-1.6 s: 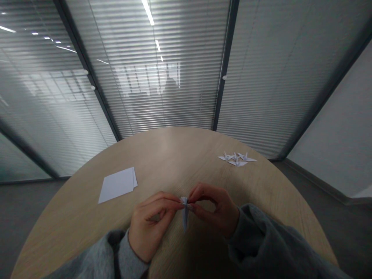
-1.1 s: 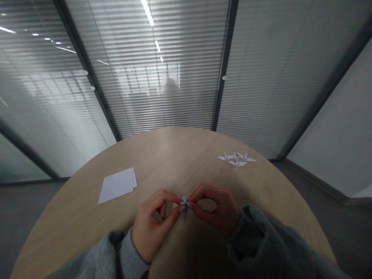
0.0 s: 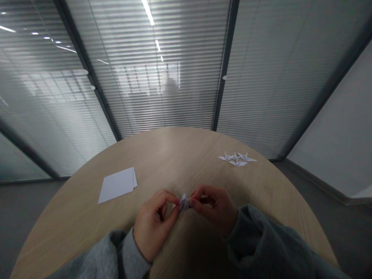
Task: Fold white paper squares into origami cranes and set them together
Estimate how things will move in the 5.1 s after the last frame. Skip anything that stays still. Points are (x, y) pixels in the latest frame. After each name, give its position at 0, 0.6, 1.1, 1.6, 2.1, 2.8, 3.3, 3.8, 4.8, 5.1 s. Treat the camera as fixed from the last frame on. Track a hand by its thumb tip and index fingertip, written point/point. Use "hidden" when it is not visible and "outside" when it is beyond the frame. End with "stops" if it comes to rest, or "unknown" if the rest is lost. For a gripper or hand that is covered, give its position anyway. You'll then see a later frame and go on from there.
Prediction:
white origami paper crane: (184, 203) (183, 203) (184, 207) (184, 204) (183, 203) (185, 206) (186, 205) (186, 201) (184, 192) (183, 193)
left hand: (178, 205)/(179, 210) (178, 201)/(179, 207) (179, 205)/(182, 211) (181, 208)/(183, 208) (175, 205)/(181, 206) (176, 207)/(181, 209) (176, 206)/(182, 211) (177, 201)/(180, 208) (174, 197)/(183, 199) (176, 198)/(182, 199)
right hand: (187, 201)/(193, 207) (187, 201)/(188, 202) (186, 202)/(185, 203) (189, 198)/(189, 200) (187, 203)/(187, 203) (189, 206)/(189, 207) (189, 207)/(189, 204) (192, 196)/(195, 201) (191, 189)/(192, 196) (191, 192)/(190, 197)

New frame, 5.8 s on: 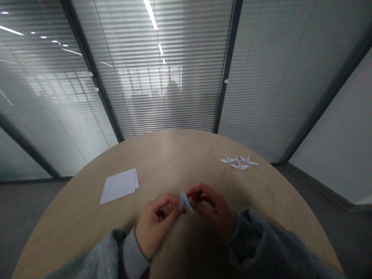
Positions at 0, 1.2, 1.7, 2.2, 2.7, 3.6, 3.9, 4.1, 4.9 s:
white origami paper crane: (185, 201) (183, 199) (184, 201) (185, 206) (185, 209) (186, 212) (186, 207) (185, 206) (188, 199)
left hand: (186, 205)/(183, 213) (176, 206)/(178, 212) (177, 210)/(179, 216) (182, 209)/(181, 215) (184, 203)/(181, 221) (184, 203)/(182, 221) (183, 202)/(181, 215) (182, 201)/(181, 214) (181, 202)/(183, 207)
right hand: (189, 201)/(186, 198) (191, 207)/(184, 201) (191, 205)/(185, 203) (188, 207)/(191, 218) (190, 202)/(192, 218) (191, 208)/(191, 221) (192, 205)/(190, 216) (191, 203)/(190, 213) (196, 192)/(194, 204)

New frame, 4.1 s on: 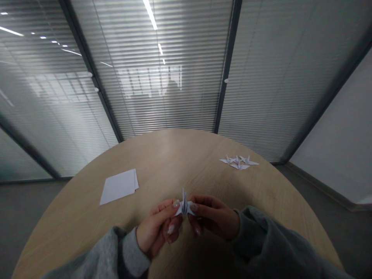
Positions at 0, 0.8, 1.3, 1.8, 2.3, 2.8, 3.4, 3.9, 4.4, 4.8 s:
white origami paper crane: (184, 207) (187, 200) (185, 194) (186, 205) (184, 203) (187, 204) (185, 199) (184, 198) (180, 194) (178, 198)
left hand: (181, 203)/(180, 216) (180, 203)/(182, 209) (171, 197)/(168, 209) (172, 200)/(170, 211) (172, 200)/(170, 212) (172, 201)/(167, 221) (168, 199)/(163, 208) (170, 196)/(163, 209) (166, 196)/(161, 172) (178, 204)/(180, 187)
right hand: (190, 204)/(189, 215) (195, 193)/(193, 206) (200, 196)/(193, 200) (203, 214)/(196, 216) (200, 208)/(197, 213) (205, 210)/(201, 217) (204, 207)/(201, 214) (203, 206)/(199, 214) (189, 207)/(183, 211) (185, 213)/(180, 216)

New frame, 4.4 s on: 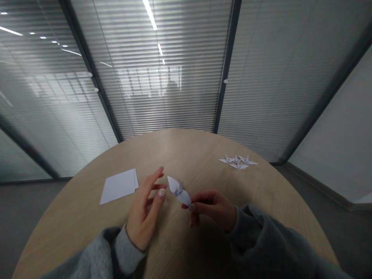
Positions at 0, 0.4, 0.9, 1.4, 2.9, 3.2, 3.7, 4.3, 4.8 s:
white origami paper crane: (180, 192) (178, 196) (177, 196) (181, 201) stops
left hand: (166, 195)/(161, 171) (178, 202)/(180, 186) (176, 204)/(181, 187) (179, 208)/(190, 192) (175, 204)/(187, 189) (174, 205)/(187, 190) stops
right hand: (189, 205)/(183, 209) (185, 211)/(180, 214) (188, 203)/(191, 201) (193, 203)/(192, 206) (195, 207)/(190, 207) (191, 208)/(188, 210) (187, 208)/(188, 208) stops

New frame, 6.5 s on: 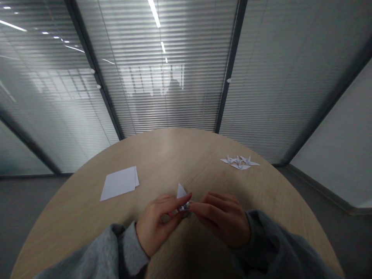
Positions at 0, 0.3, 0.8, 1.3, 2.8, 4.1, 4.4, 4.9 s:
left hand: (183, 210)/(195, 196) (184, 212)/(194, 197) (188, 216)/(193, 219) (182, 213)/(196, 199) (178, 207)/(193, 192) (179, 208)/(186, 198) (185, 206)/(185, 205) (185, 204)/(185, 206)
right hand: (196, 209)/(189, 209) (197, 209)/(190, 210) (195, 205)/(191, 206) (195, 207)/(193, 211) (190, 208)/(190, 207) (194, 199)/(193, 202) (194, 201)/(192, 198) (198, 200)/(194, 201)

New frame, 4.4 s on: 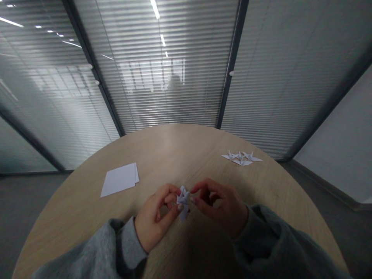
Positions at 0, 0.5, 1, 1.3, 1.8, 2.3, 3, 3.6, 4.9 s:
white origami paper crane: (184, 201) (184, 202) (185, 203) (184, 203) (184, 205) (185, 204) (187, 207) (188, 207) (183, 198)
left hand: (184, 203)/(184, 202) (184, 201)/(184, 203) (181, 205)/(184, 204) (179, 205)/(184, 204) (180, 204)/(184, 204) (182, 204)/(184, 204) (182, 209)/(184, 205) (182, 213)/(187, 207) (183, 196)/(179, 208)
right hand: (193, 198)/(191, 195) (197, 197)/(193, 198) (191, 198)/(190, 199) (192, 198)/(192, 202) (193, 202)/(194, 204) (191, 196)/(192, 209) (193, 191)/(197, 200) (189, 197)/(192, 204) (190, 190)/(190, 200)

